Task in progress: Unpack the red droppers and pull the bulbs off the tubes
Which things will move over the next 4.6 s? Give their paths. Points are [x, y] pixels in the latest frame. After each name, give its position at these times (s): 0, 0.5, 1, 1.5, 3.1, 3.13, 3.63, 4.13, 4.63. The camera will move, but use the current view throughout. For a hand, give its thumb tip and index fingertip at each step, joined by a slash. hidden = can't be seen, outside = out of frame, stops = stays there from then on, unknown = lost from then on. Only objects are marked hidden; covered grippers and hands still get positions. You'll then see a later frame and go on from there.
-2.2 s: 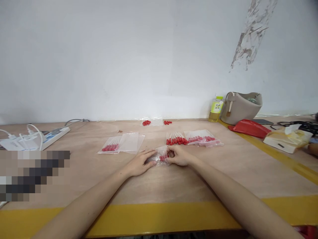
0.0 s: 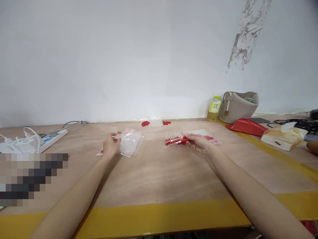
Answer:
clear zip bag: [130, 143] [128, 140] [111, 144] stops
clear zip bag: [103, 150] [103, 150] [109, 147] [114, 144] hidden hidden hidden [134, 142] [150, 155]
bunch of red-bulb droppers: [179, 141] [173, 138] [171, 139] hidden hidden hidden hidden hidden hidden
left hand: [121, 140]/[118, 136] [134, 147]/[134, 143] unknown
right hand: [184, 135]/[185, 136] [172, 135]/[168, 135] [168, 142]/[170, 139] [174, 140]/[171, 141] [162, 143]/[159, 141] [158, 145]/[156, 142] [116, 160]/[120, 152] [148, 146]/[147, 145] [166, 158]/[166, 151]

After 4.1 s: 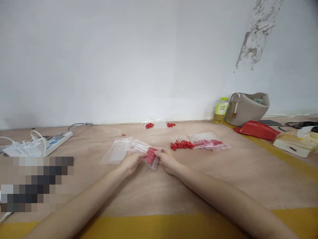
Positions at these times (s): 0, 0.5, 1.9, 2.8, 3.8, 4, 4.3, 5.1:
clear zip bag: [146, 154] [160, 166] [156, 166] [155, 169] [162, 168] stops
bunch of red-bulb droppers: hidden hidden hidden hidden hidden hidden [166, 167] [181, 156]
left hand: [147, 153]/[149, 151] [151, 173]/[146, 155] [165, 158]/[168, 162] [159, 155]/[167, 157] [157, 173]/[158, 154] [157, 174]/[158, 155] [156, 175]/[157, 155] [156, 175]/[157, 161]
right hand: [154, 150]/[152, 149] [173, 164]/[173, 156] [173, 166]/[170, 169] [176, 171]/[174, 172] [167, 170]/[168, 166] [166, 170]/[168, 166] [168, 174]/[168, 172] [187, 152]/[185, 149]

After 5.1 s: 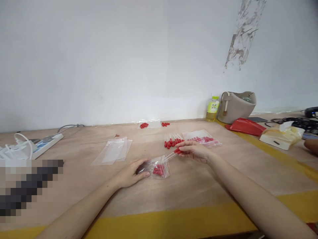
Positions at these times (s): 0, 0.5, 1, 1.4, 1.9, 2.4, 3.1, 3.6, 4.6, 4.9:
clear zip bag: [155, 167] [153, 168] [154, 168] [154, 168] [153, 169] [154, 167] [156, 168] [145, 172] [142, 176] [127, 154]
bunch of red-bulb droppers: [173, 153] [174, 136] [176, 140] hidden hidden hidden hidden hidden hidden hidden
bunch of red-bulb droppers: [156, 170] [156, 170] [156, 170] [156, 170] [155, 168] [157, 165] [164, 159] [177, 132] [162, 142] [161, 142]
left hand: [149, 173]/[151, 160] [148, 173]/[152, 162] [148, 174]/[152, 161] [147, 167]/[151, 159] [150, 169]/[154, 160] [150, 172]/[155, 158] [150, 174]/[156, 161] [144, 165]/[145, 166] [141, 167]/[137, 166] [122, 148]/[119, 145]
right hand: [180, 149]/[177, 147] [178, 136]/[171, 132] [175, 140]/[174, 134] [167, 165]/[166, 166] [159, 176]/[158, 167] [162, 169]/[161, 166] [167, 158]/[169, 156] [183, 131]/[182, 130] [158, 148]/[159, 144] [165, 141]/[167, 135]

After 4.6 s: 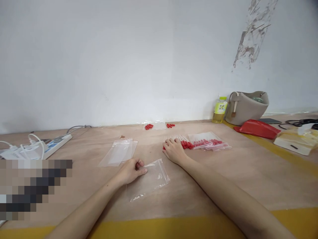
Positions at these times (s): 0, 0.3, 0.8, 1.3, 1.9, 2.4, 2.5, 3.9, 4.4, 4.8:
clear zip bag: [148, 179] [132, 155] [121, 152] [111, 154] stops
clear zip bag: [205, 139] [205, 139] [204, 140] [204, 140] [204, 130] [164, 184] [162, 180] [159, 178] [156, 176] [154, 179]
left hand: [147, 170]/[143, 168] [128, 149]/[124, 147] [130, 152]/[131, 146] [134, 154]/[134, 148] [142, 157]/[143, 148] [161, 195]/[167, 166] [160, 190]/[164, 162] [169, 169]/[170, 169] [164, 163]/[167, 167] unknown
right hand: [163, 150]/[165, 146] [171, 143]/[173, 137] [208, 137]/[217, 138] [203, 139]/[211, 143] [216, 125]/[214, 131] [170, 165]/[172, 163] [170, 168]/[172, 161] [170, 170]/[173, 163] [173, 167]/[169, 170] [173, 168]/[169, 171]

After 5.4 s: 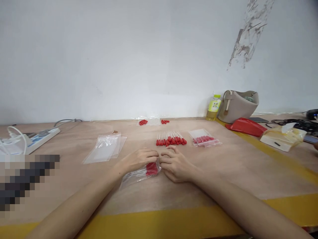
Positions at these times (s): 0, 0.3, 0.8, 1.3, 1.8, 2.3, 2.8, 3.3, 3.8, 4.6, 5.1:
clear zip bag: [143, 173] [145, 172] [149, 167] [147, 163] [148, 163] [148, 161] [147, 161] [148, 161] [147, 161] [149, 163] [150, 162]
bunch of red-bulb droppers: hidden hidden hidden [153, 160] [156, 156] [155, 157] [171, 142] [163, 135] [163, 138] hidden hidden
bunch of red-bulb droppers: hidden hidden hidden hidden hidden hidden [150, 162] [150, 162] [150, 162] [153, 162] [158, 158]
left hand: [155, 161]/[157, 163] [153, 159]/[156, 161] [147, 174]/[151, 154] [147, 169]/[149, 153] [148, 168]/[149, 154] [146, 167]/[148, 155] [147, 166]/[147, 155] [146, 166]/[148, 156] [146, 167]/[148, 156] [149, 166]/[150, 155] [149, 167]/[151, 155]
right hand: [165, 167]/[163, 171] [165, 166]/[160, 168] [156, 169]/[156, 161] [153, 162]/[154, 160] [155, 161]/[158, 160] [159, 163]/[159, 156] [177, 137]/[179, 136] [164, 136]/[160, 136] [165, 142]/[162, 131] [156, 173]/[154, 162] [161, 161]/[156, 157]

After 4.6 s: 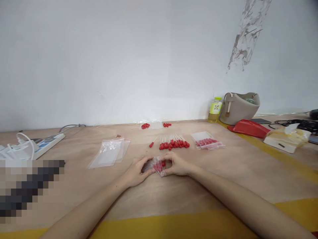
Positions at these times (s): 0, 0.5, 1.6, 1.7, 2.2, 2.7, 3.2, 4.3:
clear zip bag: [154, 166] [155, 166] [151, 167] [151, 166] [151, 168] [113, 150] [109, 153] [109, 153]
bunch of red-bulb droppers: [158, 165] [163, 161] [180, 148] [184, 144] [168, 135] [159, 141] stops
left hand: [154, 170]/[154, 158] [154, 171]/[155, 158] [152, 187]/[159, 169] [153, 184]/[159, 170] [145, 161]/[140, 162] [105, 149]/[100, 146] [153, 151]/[153, 141] [160, 151]/[154, 142]
right hand: [161, 176]/[158, 165] [165, 165]/[160, 161] [188, 146]/[186, 144] [192, 141]/[191, 140] [170, 138]/[167, 136] [155, 145]/[154, 145] [165, 141]/[166, 141] unknown

